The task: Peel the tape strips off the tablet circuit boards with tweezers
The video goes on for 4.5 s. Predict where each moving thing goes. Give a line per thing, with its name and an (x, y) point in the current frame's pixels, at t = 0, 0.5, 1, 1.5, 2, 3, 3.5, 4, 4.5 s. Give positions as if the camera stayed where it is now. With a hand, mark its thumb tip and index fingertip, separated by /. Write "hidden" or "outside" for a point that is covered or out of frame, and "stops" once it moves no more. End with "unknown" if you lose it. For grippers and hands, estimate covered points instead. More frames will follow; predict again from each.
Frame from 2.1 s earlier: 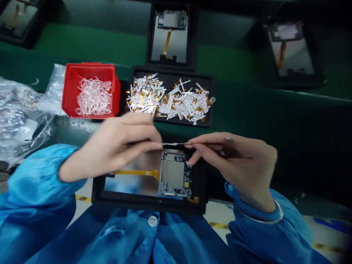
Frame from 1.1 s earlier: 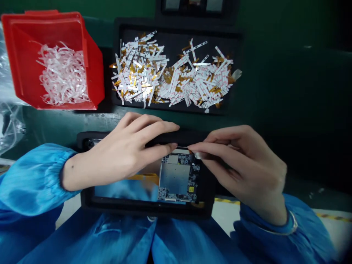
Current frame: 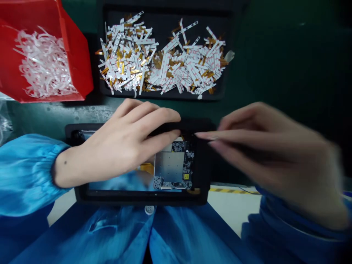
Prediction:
metal tweezers: (231, 143) (242, 111) (238, 109) (239, 109) (242, 109) (243, 113) (284, 214) (215, 204) (204, 224)
white strip with amber flex tab: (179, 139) (180, 144) hidden hidden hidden hidden hidden (178, 155) (178, 155)
left hand: (165, 144)/(176, 134) (167, 148)/(185, 140) (166, 155)/(181, 141) (163, 158)/(175, 150) (162, 156)/(176, 148) (165, 154)/(181, 148) (160, 165)/(180, 154) (163, 161)/(177, 149) (185, 190)/(181, 187)
right hand: (221, 140)/(206, 134) (202, 126)/(231, 110) (198, 126)/(230, 112) (200, 124)/(231, 111) (203, 124)/(230, 112) (201, 128)/(230, 117) (265, 197)/(239, 202) (195, 204)/(200, 199) (189, 204)/(188, 212)

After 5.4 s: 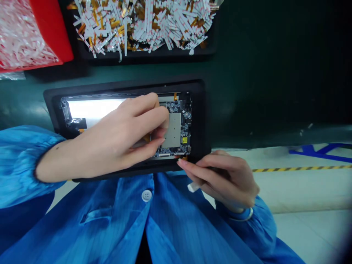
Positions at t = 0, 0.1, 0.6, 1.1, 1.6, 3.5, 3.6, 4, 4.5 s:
open tablet in black tray: (129, 130) (129, 130) (129, 130) (129, 130) (129, 130) outside hidden hidden hidden
open tablet in black tray: hidden hidden hidden hidden hidden outside hidden hidden (140, 129)
metal tweezers: (201, 183) (199, 181) (195, 176) (204, 165) (203, 163) hidden hidden hidden outside
right hand: (184, 162)/(181, 164) (184, 161)/(181, 165) (183, 157)/(181, 162) (186, 153)/(193, 162) (183, 154)/(187, 160) unknown

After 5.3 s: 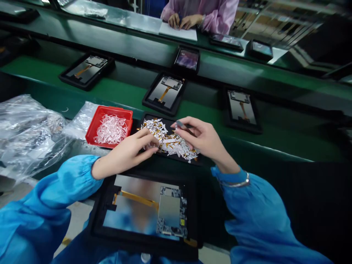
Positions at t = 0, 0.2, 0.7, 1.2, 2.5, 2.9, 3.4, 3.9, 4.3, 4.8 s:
metal tweezers: (181, 126) (188, 139) (204, 177) (197, 192) (220, 177) (209, 174) stops
white strip with amber flex tab: hidden (176, 150) (181, 174) (177, 186) (180, 185) stops
left hand: (158, 151)/(160, 149) (174, 156)/(168, 153) (179, 180)/(175, 180) unknown
right hand: (175, 132)/(173, 129) (177, 143)/(181, 144) (179, 180)/(176, 176) (189, 187)/(183, 186) (216, 172)/(206, 181) (193, 181)/(205, 174) stops

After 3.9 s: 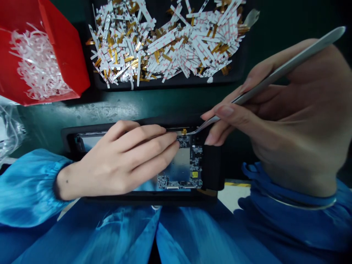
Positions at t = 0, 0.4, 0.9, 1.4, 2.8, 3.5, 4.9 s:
open tablet in black tray: (144, 165) (144, 165) (144, 165) (144, 165) (138, 163) (135, 165) (135, 165)
metal tweezers: (264, 83) (263, 85) (263, 88) (335, 172) (234, 219) (225, 228) (195, 211)
white strip with amber flex tab: (180, 133) (180, 133) (179, 132) hidden hidden hidden (178, 141)
left hand: (158, 163)/(175, 152) (157, 160)/(176, 148) (161, 155)/(183, 139) (158, 153)/(183, 141) (177, 134)/(190, 117) (198, 190)/(199, 174) (170, 194)/(184, 191)

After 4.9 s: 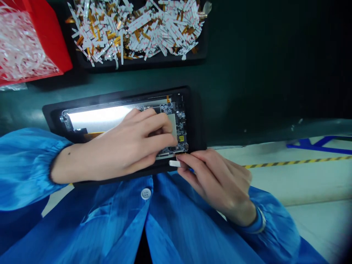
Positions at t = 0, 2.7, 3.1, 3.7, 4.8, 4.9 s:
metal tweezers: (184, 166) hidden hidden hidden (186, 102) (179, 104)
white strip with amber flex tab: hidden hidden hidden (101, 1) (153, 104) (150, 104)

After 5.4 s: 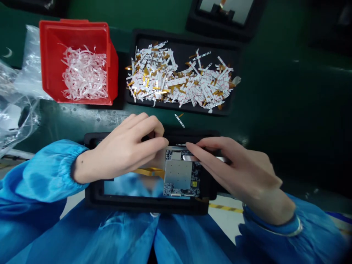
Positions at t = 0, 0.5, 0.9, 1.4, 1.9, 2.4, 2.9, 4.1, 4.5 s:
metal tweezers: (205, 158) (199, 157) (204, 158) (262, 161) (244, 144) stops
white strip with amber flex tab: (177, 147) (175, 147) (180, 146) (182, 159) (187, 159) stops
left hand: (160, 148)/(161, 146) (161, 147)/(164, 144) (166, 152)/(177, 140) (169, 158)/(179, 150) (174, 163)/(192, 155) (177, 164)/(189, 156) (173, 174)/(188, 168) (167, 171)/(186, 163) (167, 172)/(185, 163)
right hand: (192, 148)/(191, 149) (188, 147)/(191, 151) (195, 152)/(196, 145) (232, 159)/(217, 155) (209, 154)/(234, 143) (208, 150)/(236, 142) (207, 149)/(236, 143) stops

